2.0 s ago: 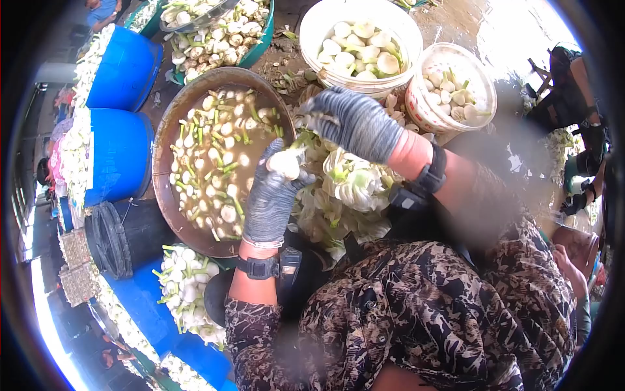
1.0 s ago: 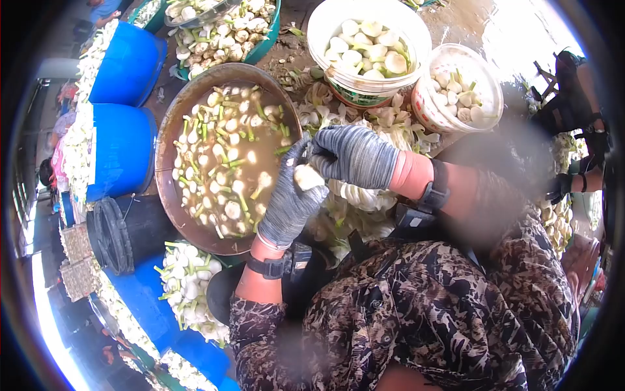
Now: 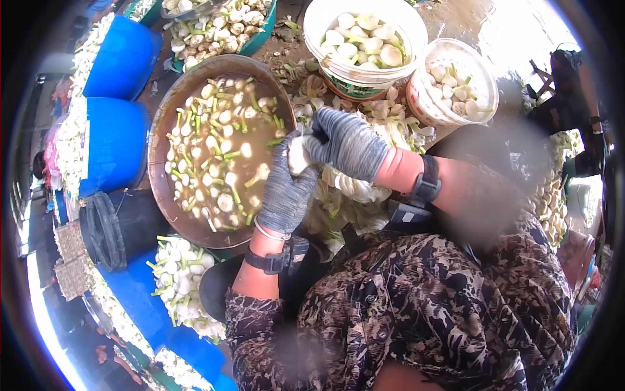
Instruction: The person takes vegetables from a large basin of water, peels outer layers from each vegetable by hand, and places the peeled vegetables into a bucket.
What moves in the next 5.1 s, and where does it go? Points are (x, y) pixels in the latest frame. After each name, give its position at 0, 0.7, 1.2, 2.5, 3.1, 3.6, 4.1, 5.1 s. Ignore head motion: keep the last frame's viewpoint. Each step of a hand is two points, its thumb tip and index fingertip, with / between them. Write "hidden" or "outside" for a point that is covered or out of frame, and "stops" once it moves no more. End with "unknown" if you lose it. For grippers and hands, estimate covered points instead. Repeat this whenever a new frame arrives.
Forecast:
white garlic bulb with green stem: (299, 154) (289, 143) (305, 106) hidden hidden hidden hidden hidden
white garlic bulb with green stem: hidden hidden hidden hidden (271, 147) (296, 147) (287, 149) (295, 160)
left hand: (315, 168)/(300, 135) (281, 151)/(288, 129) (288, 114)/(304, 104) (272, 171)/(273, 172) (264, 150)/(263, 135) (298, 161)/(286, 135) (276, 153)/(273, 130) (305, 167)/(295, 132)
right hand: (308, 145)/(319, 135) (317, 116)/(325, 118) (352, 177)/(347, 167) (346, 191)/(344, 183) (303, 151)/(308, 144) (314, 135)/(321, 128) (316, 92)/(320, 97) (313, 149)/(313, 140)

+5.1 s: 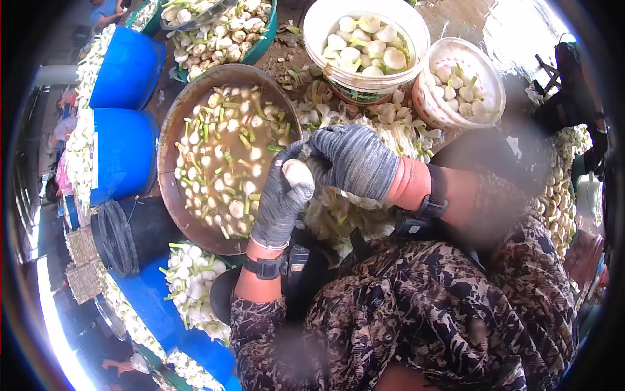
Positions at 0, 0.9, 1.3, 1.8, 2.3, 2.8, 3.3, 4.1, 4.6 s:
white garlic bulb with green stem: (298, 175) (306, 171) (304, 157) (300, 152) (323, 109) hidden hidden hidden hidden
left hand: (307, 183)/(298, 145) (318, 190)/(289, 140) (311, 166)/(310, 152) (290, 164)/(298, 143) (313, 111)/(326, 109) (219, 124)/(231, 118) (279, 197)/(273, 189) (305, 176)/(284, 153) (291, 174)/(282, 146)
right hand: (315, 164)/(315, 154) (309, 147)/(317, 144) (305, 145)/(316, 139) (337, 91)/(342, 102) (352, 201)/(351, 194) (359, 204)/(362, 190) (347, 203)/(349, 191) (313, 155)/(323, 151) (317, 128)/(325, 127)

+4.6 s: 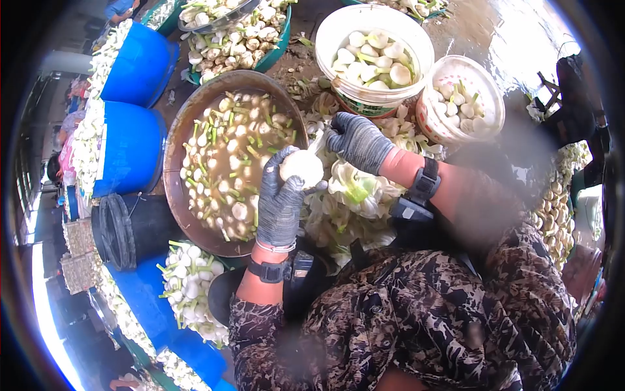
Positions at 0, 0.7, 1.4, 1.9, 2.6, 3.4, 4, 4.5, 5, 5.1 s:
large white garlic bulb with green stem: (302, 169) (295, 176) (297, 173) (283, 171) (304, 175) (308, 195) (303, 189) (306, 186) (293, 192) (296, 192)
small paring knife: hidden hidden hidden (350, 100) hidden hidden hidden (308, 161) (308, 156) (308, 155)
left hand: (298, 175)/(291, 149) (272, 167)/(291, 162) (305, 171)/(298, 155) (263, 171)/(286, 149) (305, 175)/(305, 153) (321, 209)/(308, 167) (320, 197)/(285, 170) (319, 196)/(296, 167) (313, 210)/(283, 165) (315, 209)/(288, 163)
right hand: (324, 135)/(331, 136) (317, 165)/(320, 154) (320, 174)/(325, 158) (350, 112)/(353, 106) (327, 169)/(329, 157) (325, 185)/(329, 173) (318, 181)/(321, 172) (322, 177)/(327, 169) (319, 168)/(309, 153) (314, 181)/(311, 168)

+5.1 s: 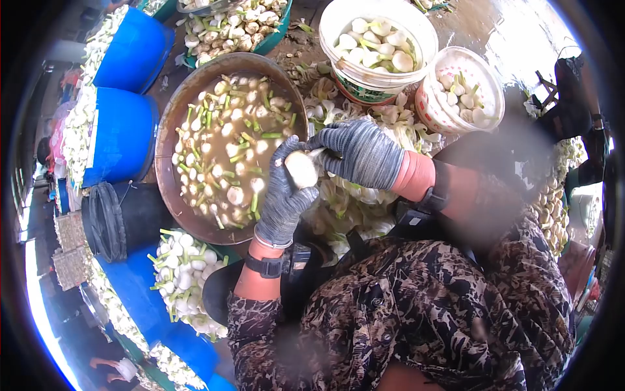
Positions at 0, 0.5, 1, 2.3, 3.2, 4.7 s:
large white garlic bulb with green stem: (301, 170) (316, 170) (313, 165) (299, 156) (312, 145) (374, 41)
left hand: (322, 188)/(292, 141) (334, 178)/(313, 136) (335, 176)/(317, 148) (305, 169)/(296, 135) (317, 142)/(319, 134) (304, 166)/(287, 133)
right hand: (321, 159)/(317, 145) (322, 154)/(322, 151) (318, 153)/(320, 146) (352, 144)/(364, 141) (352, 185)/(354, 180) (323, 137)/(327, 131)

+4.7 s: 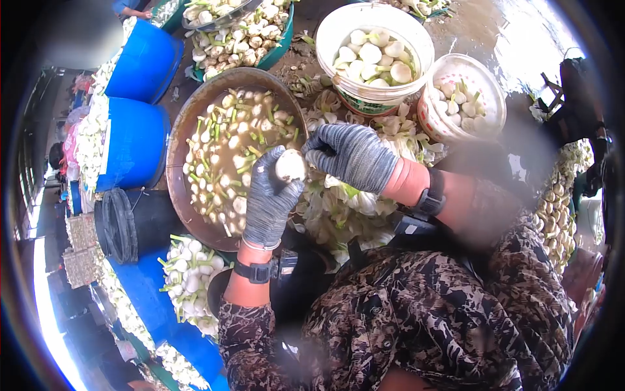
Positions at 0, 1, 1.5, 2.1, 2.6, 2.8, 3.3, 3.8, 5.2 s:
white garlic bulb with green stem: (290, 166) (283, 165) (301, 172) (304, 180) (300, 171) (303, 174) (305, 170) (298, 163) hidden
left hand: (297, 182)/(280, 151) (262, 163)/(278, 141) (315, 179)/(308, 146) (321, 193)/(303, 145) (310, 191)/(291, 144) (312, 179)/(294, 149) (318, 179)/(301, 153) (313, 176)/(303, 158) (279, 170)/(278, 165)
right hand: (312, 156)/(317, 149) (308, 154)/(305, 145) (311, 159)/(316, 156) (308, 174)/(302, 161) (311, 161)/(309, 148) (318, 167)/(322, 158) (305, 163)/(314, 157) (315, 165)/(320, 160) (351, 204)/(353, 192)

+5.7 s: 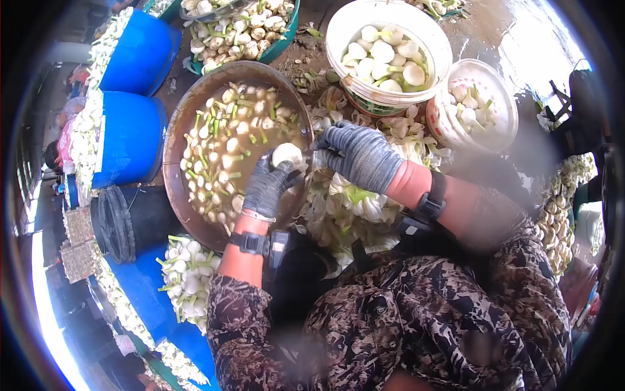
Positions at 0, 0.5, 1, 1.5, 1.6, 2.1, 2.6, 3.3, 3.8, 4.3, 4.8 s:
white garlic bulb with green stem: (287, 156) (308, 167) (300, 175) (315, 183) (317, 186) (319, 194) (303, 176) (325, 170) hidden hidden hidden
left hand: (288, 163)/(284, 148) (315, 177)/(303, 159) (288, 185)/(304, 155) (326, 194)/(330, 158) (333, 199)/(326, 161) (334, 213)/(320, 162) (321, 200)/(304, 155) (309, 180)/(316, 145) (447, 118)/(448, 100) (286, 140)/(279, 139) (291, 140)/(304, 148)
right hand: (324, 153)/(324, 147) (328, 160)/(333, 153) (323, 159)/(320, 141) (334, 174)/(333, 165) (331, 177)/(332, 168) (321, 180)/(319, 173) (320, 182)/(330, 171) (345, 137)/(347, 142) (359, 189)/(352, 180) (358, 216)/(355, 201) (333, 170)/(328, 147)

